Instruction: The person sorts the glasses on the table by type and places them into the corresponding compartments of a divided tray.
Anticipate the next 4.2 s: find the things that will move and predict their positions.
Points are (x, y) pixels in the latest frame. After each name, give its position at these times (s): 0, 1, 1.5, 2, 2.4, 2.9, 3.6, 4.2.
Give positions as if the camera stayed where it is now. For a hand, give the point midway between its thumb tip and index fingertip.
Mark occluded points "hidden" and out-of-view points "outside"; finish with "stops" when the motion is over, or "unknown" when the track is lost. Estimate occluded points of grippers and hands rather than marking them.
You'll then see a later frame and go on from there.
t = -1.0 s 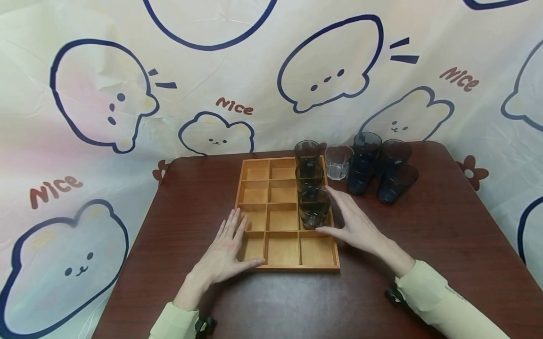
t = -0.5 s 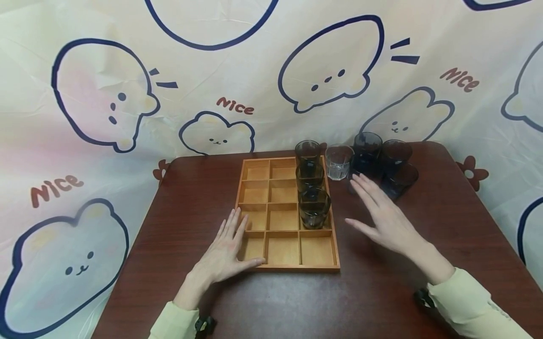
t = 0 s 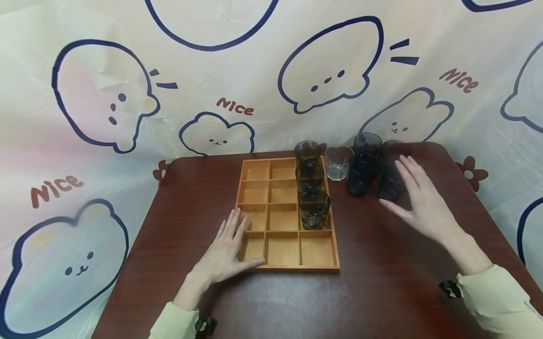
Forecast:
tall smoky blue glass: (394, 184) (397, 182) (397, 183) (398, 184) (399, 187) (398, 194) (381, 208) (358, 220)
right hand: (383, 181) (398, 179) (391, 182) (389, 180) (389, 181) (391, 187) (375, 202) (351, 217)

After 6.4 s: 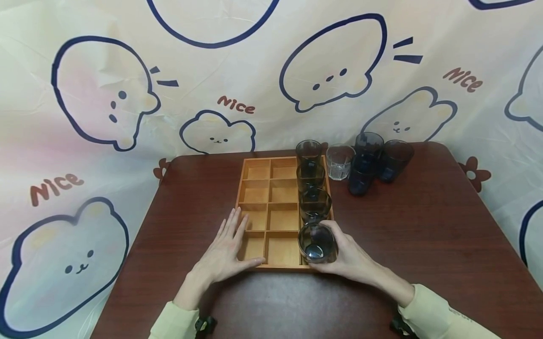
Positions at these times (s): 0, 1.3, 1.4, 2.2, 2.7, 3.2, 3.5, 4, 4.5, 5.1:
tall smoky blue glass: (395, 160) (395, 160) (395, 160) (395, 160) (394, 159) (395, 159) (395, 159) (396, 159) (408, 164) (410, 166)
right hand: (309, 246) (361, 199) (369, 191) (394, 157) (393, 151) (395, 150) (391, 153) (389, 154) (399, 155) (407, 154)

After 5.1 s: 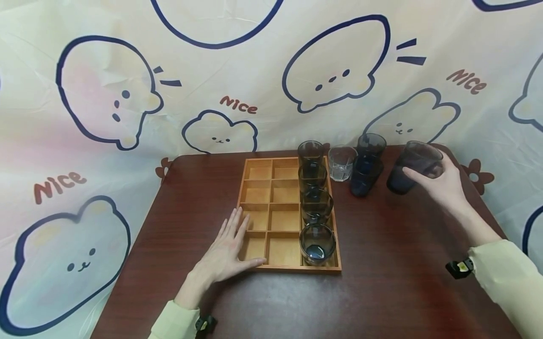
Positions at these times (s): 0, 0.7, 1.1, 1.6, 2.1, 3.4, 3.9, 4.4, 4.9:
tall smoky blue glass: (413, 168) (396, 159) (363, 145) (320, 133) (289, 142) (284, 158) stops
right hand: (410, 156) (390, 143) (361, 125) (315, 116) (283, 132) (279, 156) stops

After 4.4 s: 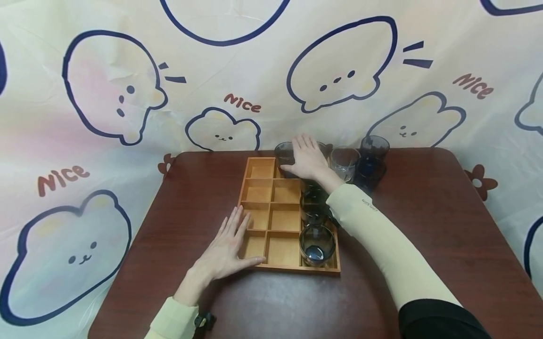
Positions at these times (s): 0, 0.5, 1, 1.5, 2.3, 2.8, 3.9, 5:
tall smoky blue glass: (369, 174) (369, 174) (369, 174) (369, 174) (369, 174) (369, 174) (372, 180) (339, 170)
right hand: (282, 151) (281, 152) (281, 152) (299, 138) (365, 161) (370, 171) (370, 169) (342, 147)

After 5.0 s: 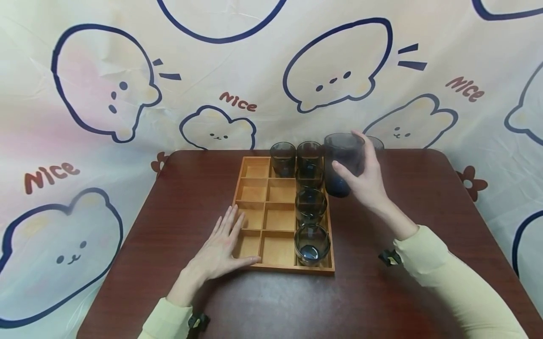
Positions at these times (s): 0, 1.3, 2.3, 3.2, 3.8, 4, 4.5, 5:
tall smoky blue glass: (343, 163) (277, 174) (275, 179) (277, 180) stops
right hand: (338, 147) (266, 166) (265, 178) (269, 178) (268, 177) (267, 177) (271, 167) (335, 130)

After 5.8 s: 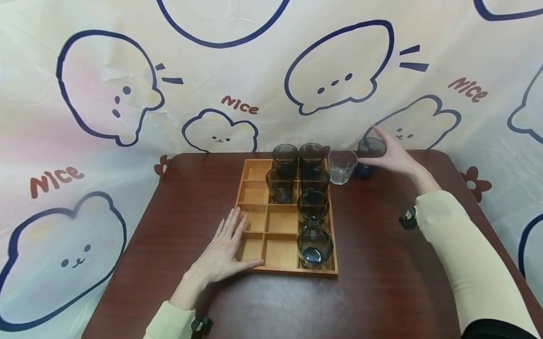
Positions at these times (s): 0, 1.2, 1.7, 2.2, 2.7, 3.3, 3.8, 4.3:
tall smoky blue glass: (369, 157) (372, 159) (378, 160) (372, 163) (342, 168) (295, 187) (281, 198) (277, 205)
right hand: (362, 142) (366, 149) (373, 146) (367, 148) (337, 152) (285, 170) (271, 191) (268, 205)

